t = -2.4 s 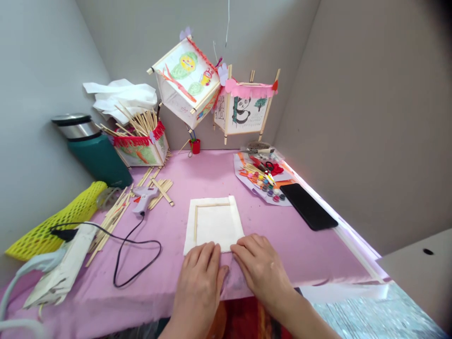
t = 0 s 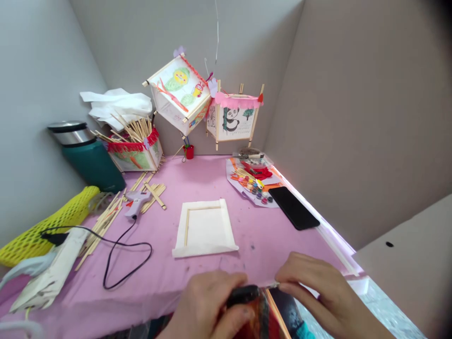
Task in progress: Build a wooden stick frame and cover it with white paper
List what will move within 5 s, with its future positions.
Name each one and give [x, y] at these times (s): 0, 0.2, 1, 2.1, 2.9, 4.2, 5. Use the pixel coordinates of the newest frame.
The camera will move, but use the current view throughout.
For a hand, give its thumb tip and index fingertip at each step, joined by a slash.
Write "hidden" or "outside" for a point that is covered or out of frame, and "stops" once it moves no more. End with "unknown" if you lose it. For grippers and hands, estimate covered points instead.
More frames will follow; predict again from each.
black-handled scissors: [253, 292] [253, 275] [281, 256] [255, 254] [251, 252] [245, 253] [252, 239]
left hand: [245, 305]/[247, 278] [244, 291]/[250, 282] [231, 266]/[239, 246] [227, 240]/[228, 243] [227, 239]/[228, 242] [228, 238]/[229, 240] [220, 227]/[218, 231]
right hand: [282, 281]/[280, 292] [287, 272]/[289, 251] [275, 265]/[268, 242] [268, 265]/[252, 254] [262, 265]/[252, 258] [256, 263]/[251, 257] [268, 250]/[258, 247]

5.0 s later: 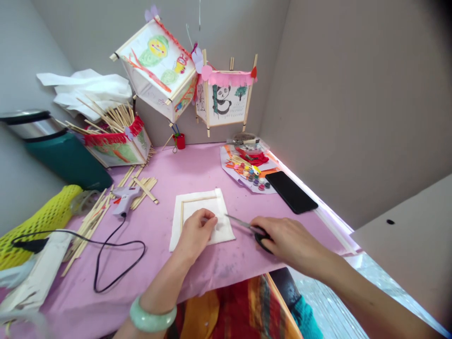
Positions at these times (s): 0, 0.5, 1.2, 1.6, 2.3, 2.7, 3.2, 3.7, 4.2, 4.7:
black-handled scissors: [251, 228] [257, 221] [236, 237] [249, 238] [234, 238] [231, 237] [229, 239] [227, 238] [222, 239] [220, 237]
left hand: [216, 218]/[215, 222] [218, 216]/[214, 220] [221, 217]/[216, 219] [173, 205]/[175, 200] [204, 234]/[208, 239] [204, 233]/[209, 238] [204, 232]/[209, 237] [205, 232]/[209, 237] [205, 233]/[209, 237] [193, 226]/[197, 231]
right hand: [267, 237]/[256, 235] [268, 232]/[257, 223] [248, 247]/[243, 246] [269, 249]/[254, 242] [249, 250]/[239, 241] [248, 244]/[242, 244] [245, 250]/[240, 243] [241, 245]/[238, 244] [234, 248]/[228, 240] [235, 243]/[230, 243]

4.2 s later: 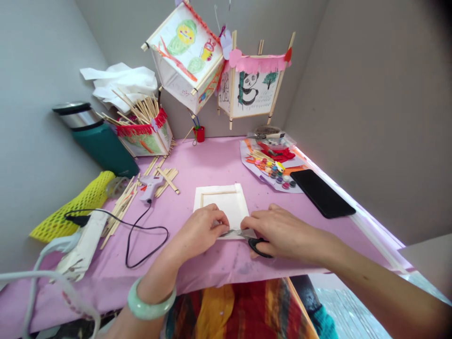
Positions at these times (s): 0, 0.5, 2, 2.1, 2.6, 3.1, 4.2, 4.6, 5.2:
black-handled scissors: [243, 234] [241, 233] [227, 235] [226, 235] [222, 234] [220, 234] [215, 233] [269, 207] [278, 207]
left hand: [226, 227]/[229, 232] [214, 219]/[218, 223] [210, 225]/[214, 230] [210, 226]/[213, 231] [211, 225]/[213, 228] [212, 223]/[211, 226] [194, 197]/[194, 201] [185, 192]/[186, 179] [223, 250]/[235, 246]
right hand: [255, 245]/[250, 237] [257, 241]/[251, 240] [237, 247]/[233, 237] [237, 246]/[233, 237] [233, 245]/[231, 237] [231, 242]/[227, 238] [230, 237]/[223, 237] [276, 216]/[270, 196] [281, 212]/[287, 216]

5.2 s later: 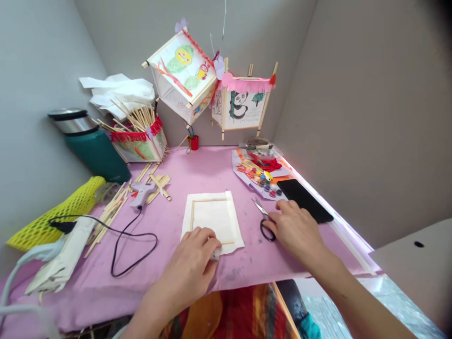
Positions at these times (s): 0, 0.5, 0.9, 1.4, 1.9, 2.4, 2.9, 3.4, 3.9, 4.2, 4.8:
narrow white paper strip: [216, 252] [211, 240] [129, 176] [135, 184] stops
left hand: [211, 256]/[223, 252] [205, 239]/[210, 244] [159, 202]/[158, 188] [221, 249]/[227, 247] [220, 237]/[224, 245] [224, 247]/[230, 245] [230, 251]/[236, 239] stops
right hand: [267, 219]/[273, 223] [239, 245]/[236, 249] [240, 246]/[236, 248] [242, 245]/[239, 246] [241, 235]/[241, 244] [240, 233]/[241, 242] [248, 228]/[245, 232] [246, 243]/[236, 240] [246, 239]/[244, 244] [245, 237]/[244, 245] [219, 221]/[213, 224]

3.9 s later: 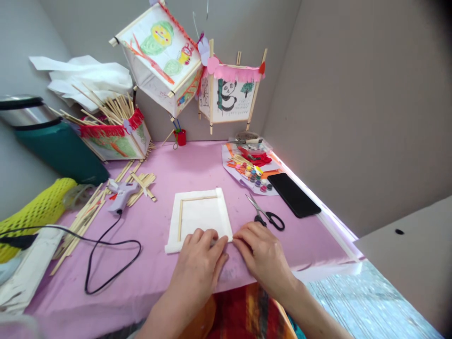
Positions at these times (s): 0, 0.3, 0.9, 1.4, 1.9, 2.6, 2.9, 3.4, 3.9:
lavender hot glue gun: [121, 195] [121, 195] [121, 195] [117, 191] [142, 171] [282, 253] [269, 264] [262, 265] [260, 263]
left hand: [223, 251]/[229, 239] [222, 252]/[229, 239] [224, 253]/[229, 240] [220, 250]/[229, 234] [222, 256]/[230, 240] [221, 245]/[229, 232] [227, 246]/[232, 248] [225, 245]/[229, 248] [225, 245]/[228, 250]
right hand: [238, 237]/[236, 243] [236, 236]/[235, 245] [208, 222]/[202, 225] [100, 205]/[118, 211] [143, 189]/[146, 183] [268, 253]/[255, 257] [254, 263]/[251, 305] [248, 262]/[243, 284] [246, 262]/[243, 285]

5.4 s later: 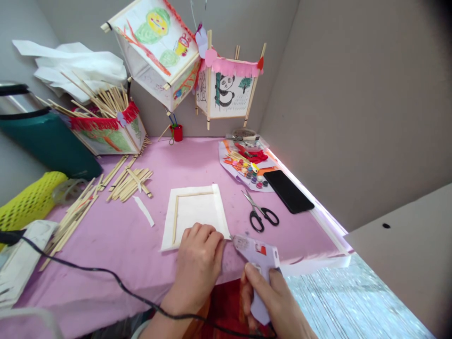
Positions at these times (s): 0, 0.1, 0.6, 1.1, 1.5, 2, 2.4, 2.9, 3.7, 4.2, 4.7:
lavender hot glue gun: [259, 262] [261, 263] [263, 267] [258, 262] [256, 258] [253, 252] [252, 248] [258, 252] [252, 239] [245, 241] [248, 247]
left hand: [221, 238]/[224, 242] [221, 238]/[225, 242] [220, 236]/[223, 241] [220, 237]/[223, 242] [219, 233]/[221, 238] [216, 231]/[220, 231] [220, 238]/[224, 240] [219, 236]/[225, 238] [216, 236]/[221, 235] [198, 248]/[208, 242] [199, 248]/[213, 246]
right hand: [246, 262]/[241, 288] [247, 261]/[241, 285] [248, 266]/[243, 291] [245, 262]/[239, 287] [242, 256]/[237, 283] [237, 252]/[241, 292] [238, 248]/[237, 278] [243, 251]/[246, 290] [239, 243]/[243, 280] [231, 244]/[229, 274] [234, 252]/[242, 293]

